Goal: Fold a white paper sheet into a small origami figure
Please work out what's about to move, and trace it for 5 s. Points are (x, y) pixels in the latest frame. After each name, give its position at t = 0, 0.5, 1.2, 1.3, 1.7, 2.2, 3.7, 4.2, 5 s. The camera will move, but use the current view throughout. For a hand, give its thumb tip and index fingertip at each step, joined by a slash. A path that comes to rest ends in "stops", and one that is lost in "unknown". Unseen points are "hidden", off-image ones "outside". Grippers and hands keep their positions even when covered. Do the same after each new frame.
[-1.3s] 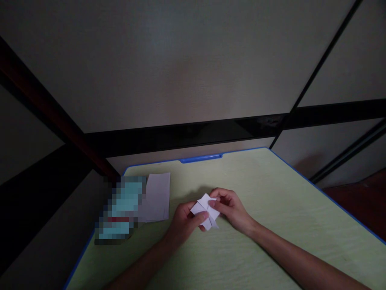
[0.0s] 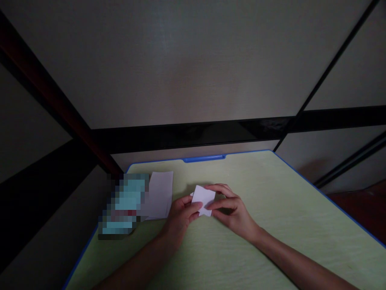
left hand: (204, 204)/(205, 199) (204, 203)/(207, 202) (207, 206)/(210, 202) (208, 207)/(210, 202) (208, 211)/(209, 197) (211, 209)/(207, 198) (209, 208)/(204, 196) (209, 206)/(202, 194) (208, 208)/(195, 196)
right hand: (209, 211)/(205, 211) (207, 211)/(204, 210) (208, 203)/(208, 207) (209, 203)/(208, 207) (208, 203)/(208, 207) (207, 203)/(207, 208) (211, 209)/(217, 213) (210, 205)/(219, 210) (208, 212)/(210, 221)

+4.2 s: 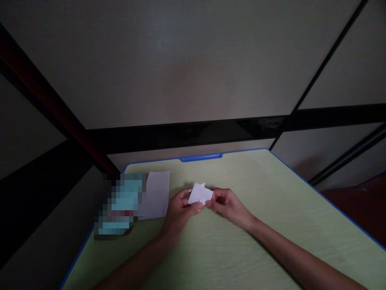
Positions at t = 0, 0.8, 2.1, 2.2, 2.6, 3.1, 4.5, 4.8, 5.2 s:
white folded origami paper: (200, 195) (202, 197) (201, 194) (201, 194) (202, 195) (202, 197) (205, 210) stops
left hand: (204, 204)/(198, 192) (204, 206)/(191, 195) (200, 202)/(201, 210) (200, 202)/(200, 210) (197, 196)/(201, 207) (201, 202)/(202, 212) (202, 205)/(201, 205) (202, 204)/(201, 206) (199, 203)/(202, 202)
right hand: (206, 203)/(215, 208) (203, 210)/(205, 218) (210, 194)/(212, 208) (211, 193)/(212, 207) (210, 195)/(213, 208) (209, 197)/(214, 209) (203, 201)/(208, 207) (205, 199)/(208, 208) (208, 196)/(209, 207)

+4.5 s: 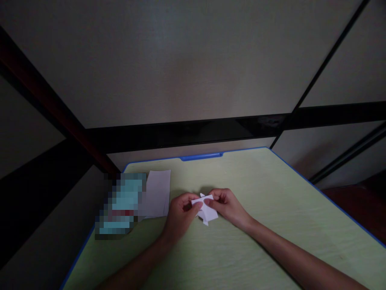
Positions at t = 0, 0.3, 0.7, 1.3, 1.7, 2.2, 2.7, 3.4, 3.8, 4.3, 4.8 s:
left hand: (203, 204)/(201, 205) (203, 204)/(202, 205) (200, 202)/(202, 201) (198, 203)/(203, 199) (200, 203)/(208, 198) (200, 206)/(210, 203) (199, 209)/(212, 205) (199, 211)/(211, 205) (201, 211)/(210, 202) (205, 204)/(205, 217) (207, 206)/(208, 214)
right hand: (204, 201)/(209, 207) (206, 198)/(209, 207) (209, 196)/(210, 206) (208, 194)/(209, 204) (211, 193)/(210, 201) (211, 193)/(211, 201) (211, 193)/(211, 202) (208, 195)/(210, 203) (209, 194)/(210, 203) (208, 198)/(208, 206) (208, 197)/(209, 205)

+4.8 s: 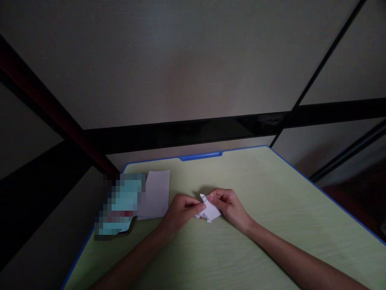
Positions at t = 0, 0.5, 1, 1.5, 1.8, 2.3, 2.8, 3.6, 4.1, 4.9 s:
white folded origami paper: (209, 209) (206, 200) (206, 199) (207, 199) (207, 199) (208, 200) (210, 208) (210, 217) (209, 216) (206, 212)
left hand: (206, 206)/(207, 214) (203, 199)/(203, 207) (202, 200)/(205, 207) (204, 201)/(206, 205) (205, 200)/(206, 204) (205, 201)/(206, 207) (208, 206)/(209, 212) (206, 214)/(205, 220) (206, 213)/(204, 220) (206, 207)/(206, 212)
right hand: (207, 197)/(208, 205) (202, 215)/(203, 198) (203, 209)/(205, 201) (203, 208)/(205, 201) (202, 209)/(205, 200) (202, 207)/(206, 201) (207, 195)/(210, 203) (210, 204)/(215, 210) (210, 203)/(215, 210) (207, 202)/(210, 210)

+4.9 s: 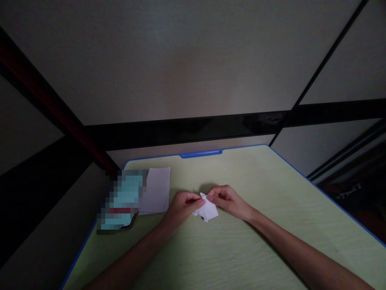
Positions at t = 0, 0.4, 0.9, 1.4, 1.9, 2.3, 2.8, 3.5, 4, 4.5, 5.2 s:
white folded origami paper: (207, 208) (208, 206) (208, 204) (208, 200) (211, 202) (209, 199) (207, 192) (204, 197) (202, 201) stops
left hand: (206, 203)/(206, 208) (205, 203)/(206, 206) (203, 202)/(205, 204) (202, 195)/(205, 198) (206, 203)/(207, 212) (204, 201)/(204, 213) (199, 191)/(200, 188) (201, 191)/(202, 192) (199, 191)/(201, 193) (198, 191)/(201, 195) (198, 189)/(200, 196)
right hand: (207, 198)/(210, 206) (207, 196)/(210, 204) (209, 193)/(212, 201) (210, 191)/(214, 197) (210, 191)/(214, 198) (206, 200)/(211, 199) (205, 196)/(207, 188) (205, 196)/(209, 197) (208, 200)/(199, 198) (209, 203)/(198, 200) (211, 205)/(199, 204)

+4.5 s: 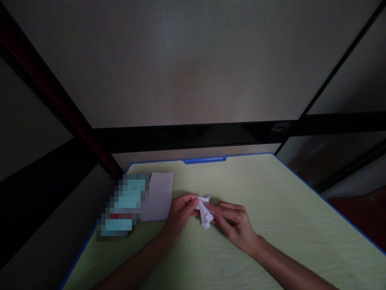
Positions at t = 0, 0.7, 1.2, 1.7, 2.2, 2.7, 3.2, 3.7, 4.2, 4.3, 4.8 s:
left hand: (201, 200)/(204, 204) (201, 198)/(203, 205) (203, 200)/(204, 206) (198, 198)/(200, 204) (202, 202)/(205, 205) (200, 200)/(202, 207) (199, 197)/(201, 205) (199, 199)/(203, 206) (204, 202)/(204, 213) (204, 202)/(204, 213) (200, 197)/(198, 211)
right hand: (213, 214)/(201, 209) (215, 216)/(202, 214) (215, 216)/(202, 214) (215, 217)/(203, 215) (215, 215)/(204, 214) (214, 215)/(204, 214) (215, 218)/(203, 215) stops

